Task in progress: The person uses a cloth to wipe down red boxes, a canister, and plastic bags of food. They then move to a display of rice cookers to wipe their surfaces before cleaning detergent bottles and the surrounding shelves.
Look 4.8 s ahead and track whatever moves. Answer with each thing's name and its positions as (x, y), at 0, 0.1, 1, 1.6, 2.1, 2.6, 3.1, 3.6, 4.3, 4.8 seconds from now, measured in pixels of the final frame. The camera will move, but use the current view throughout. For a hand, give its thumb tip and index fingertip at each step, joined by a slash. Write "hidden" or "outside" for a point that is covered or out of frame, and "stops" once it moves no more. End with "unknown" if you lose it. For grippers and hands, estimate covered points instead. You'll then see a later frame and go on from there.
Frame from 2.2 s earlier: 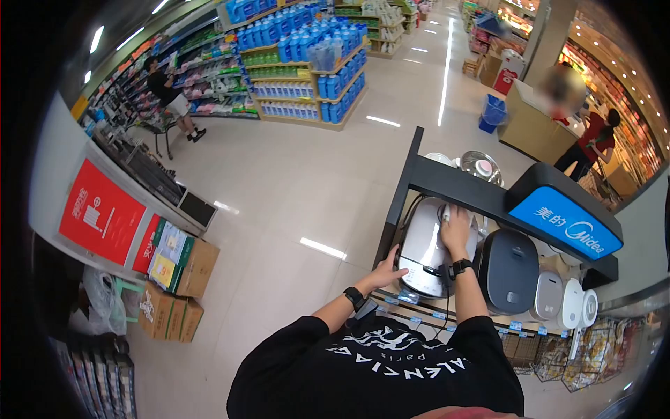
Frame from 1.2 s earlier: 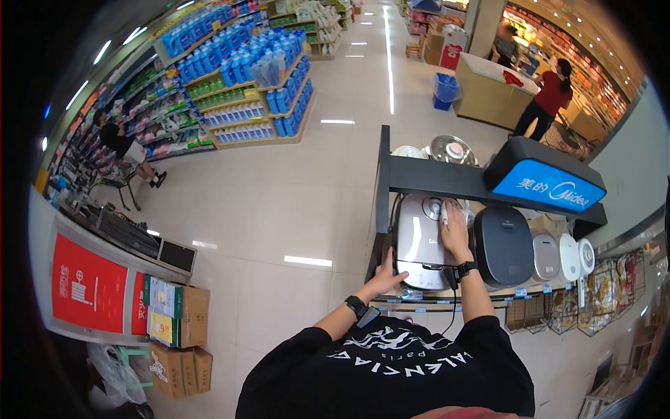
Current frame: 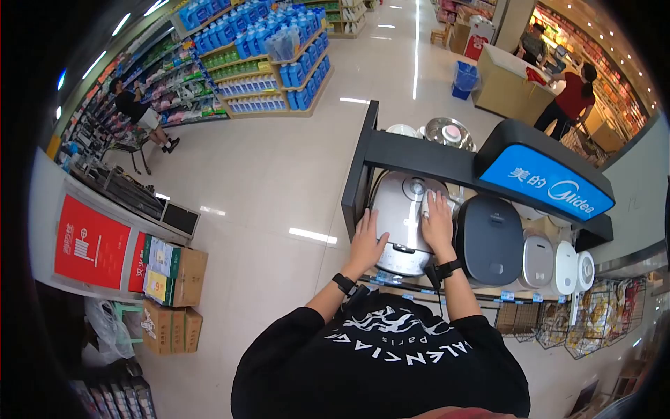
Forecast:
white wiping cloth: (428, 206) (429, 196) (427, 190) (401, 201) (380, 210) (350, 253) (307, 195) (269, 131) (278, 81) (315, 56)
left hand: (386, 234)/(375, 211) (389, 229)/(380, 209) (389, 227)/(382, 211) (379, 238)/(370, 218) (307, 277)/(313, 265) (260, 256)/(262, 245) (259, 214)/(262, 205) (264, 132)/(266, 142) (277, 78)/(281, 76) (313, 51)/(311, 50)
right hand: (425, 215)/(432, 192) (425, 206)/(434, 184) (424, 201)/(432, 179) unknown

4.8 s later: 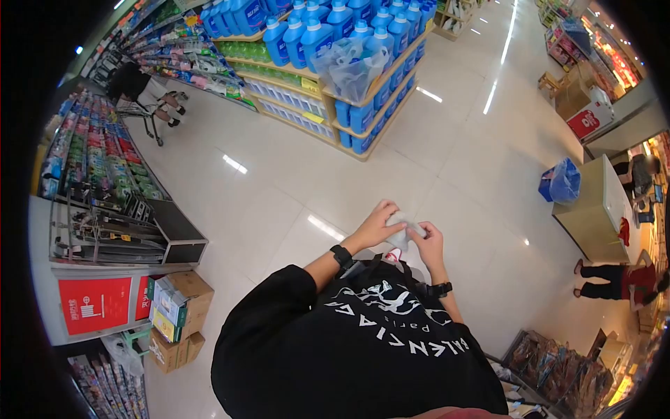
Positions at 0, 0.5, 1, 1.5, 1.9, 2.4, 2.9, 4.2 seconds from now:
white wiping cloth: (403, 229) (417, 150) (383, 100) (384, 91) (384, 84) (385, 77) (385, 80) (394, 69)
left hand: (403, 224)/(399, 209) (405, 151)/(400, 150) (372, 106)/(368, 109) (373, 102)/(369, 106) (378, 85)/(372, 91) (392, 88)/(382, 81) (389, 95)/(379, 92) (406, 76)/(396, 69)
right hand: (409, 231)/(414, 226) (425, 143)/(430, 130) (391, 93)/(392, 85) (383, 87)/(380, 80) (389, 96)/(377, 90) (392, 86)/(383, 79) (388, 90)/(379, 83) (403, 74)/(393, 68)

